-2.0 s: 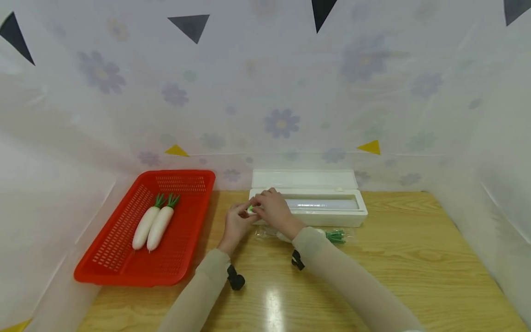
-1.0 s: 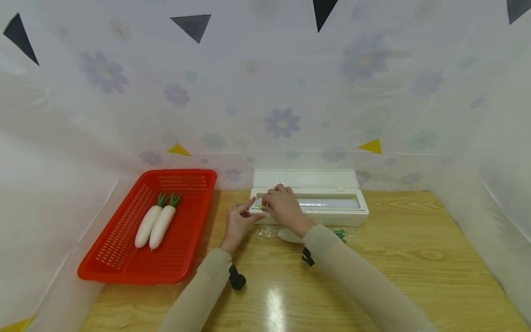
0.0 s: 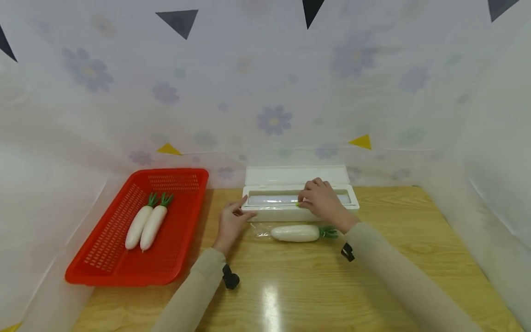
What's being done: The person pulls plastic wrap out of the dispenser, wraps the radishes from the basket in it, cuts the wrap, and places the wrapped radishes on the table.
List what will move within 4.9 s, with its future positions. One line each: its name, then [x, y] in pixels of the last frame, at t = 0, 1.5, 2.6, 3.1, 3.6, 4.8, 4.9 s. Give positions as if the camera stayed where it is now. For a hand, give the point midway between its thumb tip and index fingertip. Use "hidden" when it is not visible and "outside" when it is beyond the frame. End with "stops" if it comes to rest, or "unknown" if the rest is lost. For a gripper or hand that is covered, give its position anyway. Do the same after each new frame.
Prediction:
white radish with green leaves: [302, 233] [302, 233] [302, 233] [301, 233] [301, 232] [299, 242] [299, 244]
green cutter slider: [299, 204] [348, 204] [354, 205] stops
left hand: [254, 204] [254, 204] [250, 203] [283, 225] [290, 234] [284, 238] [284, 241]
right hand: [302, 205] [352, 205] [356, 200] [317, 229] [314, 232] [312, 238] [312, 242]

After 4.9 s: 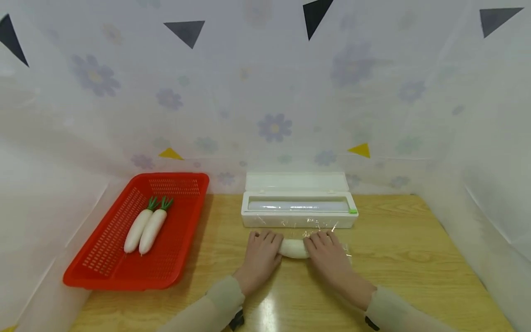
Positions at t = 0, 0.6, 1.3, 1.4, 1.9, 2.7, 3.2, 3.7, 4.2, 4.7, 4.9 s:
white radish with green leaves: [299, 249] [302, 265] [298, 260] [299, 261] [298, 256] [298, 247] [297, 242] [298, 241] [298, 243] [298, 254] [298, 251]
clear plastic wrap sheet: [299, 240] [299, 257] [296, 255] [296, 255] [296, 253] [295, 247] [295, 242] [295, 241] [295, 244] [297, 254] [296, 251]
left hand: [283, 246] [288, 263] [286, 265] [287, 264] [286, 256] [283, 247] [281, 244] [283, 244] [282, 247] [282, 257] [281, 253]
right hand: [312, 247] [314, 263] [309, 263] [310, 262] [312, 255] [313, 248] [311, 243] [310, 241] [311, 243] [313, 253] [313, 251]

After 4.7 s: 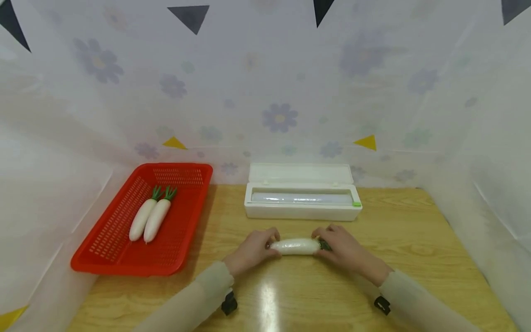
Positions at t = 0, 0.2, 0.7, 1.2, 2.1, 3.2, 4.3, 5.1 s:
clear plastic wrap sheet: [299, 246] [298, 244] [297, 238] [297, 236] [299, 245] stops
left hand: [283, 249] [283, 245] [283, 238] [284, 236] [282, 247] [271, 245] [280, 237] [289, 240]

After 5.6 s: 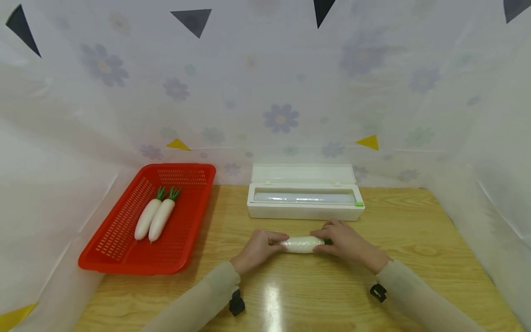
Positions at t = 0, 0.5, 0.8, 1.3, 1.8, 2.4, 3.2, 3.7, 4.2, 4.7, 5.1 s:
white radish with green leaves: [304, 244] [299, 245] [300, 245] [300, 245] [299, 244] [300, 244] [301, 242] [301, 246] [302, 250] [306, 260] [308, 263]
clear plastic wrap sheet: [303, 244] [299, 245] [300, 245] [300, 245] [299, 244] [300, 244] [301, 242] [301, 246] [302, 250] [306, 260] [308, 263]
left hand: [291, 243] [281, 241] [280, 241] [279, 241] [280, 241] [279, 240] [283, 238] [284, 243] [288, 257] [294, 264] [300, 269]
right hand: [315, 242] [334, 240] [336, 243] [337, 241] [338, 241] [336, 239] [332, 238] [333, 244] stops

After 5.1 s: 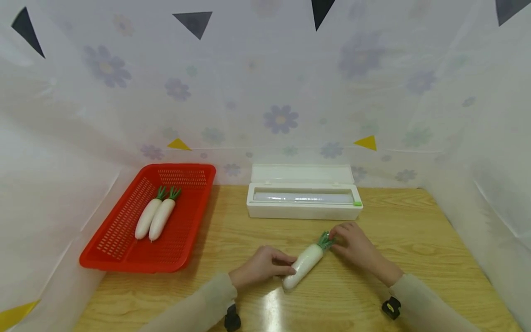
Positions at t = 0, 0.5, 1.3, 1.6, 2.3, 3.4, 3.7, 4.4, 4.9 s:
white radish with green leaves: [307, 262] [309, 264] [314, 264] [316, 266] [353, 268] [413, 219] stops
clear plastic wrap sheet: [307, 262] [309, 264] [314, 264] [316, 266] [353, 268] [413, 219] stops
left hand: [299, 267] [301, 271] [312, 277] [313, 277] [287, 250] [267, 241] [261, 238] [246, 232] [247, 227]
right hand: [333, 244] [337, 243] [317, 253] [320, 254] [355, 261] [419, 213] [419, 211] [418, 211] [410, 199]

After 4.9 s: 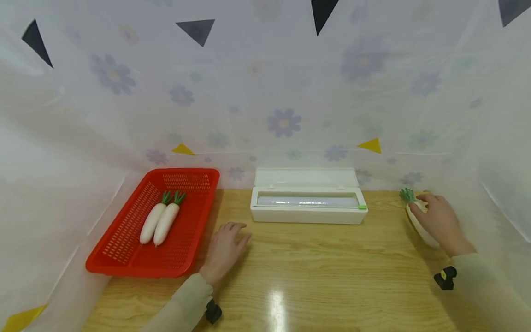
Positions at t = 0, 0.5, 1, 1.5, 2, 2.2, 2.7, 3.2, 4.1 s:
left hand: [251, 231] [262, 217] [264, 204] [265, 206] [266, 203] [265, 203] [266, 201] [267, 197] [266, 190]
right hand: [416, 201] [375, 203] [355, 205] [354, 207] [352, 206] [353, 205] [352, 204] [351, 200] [354, 193]

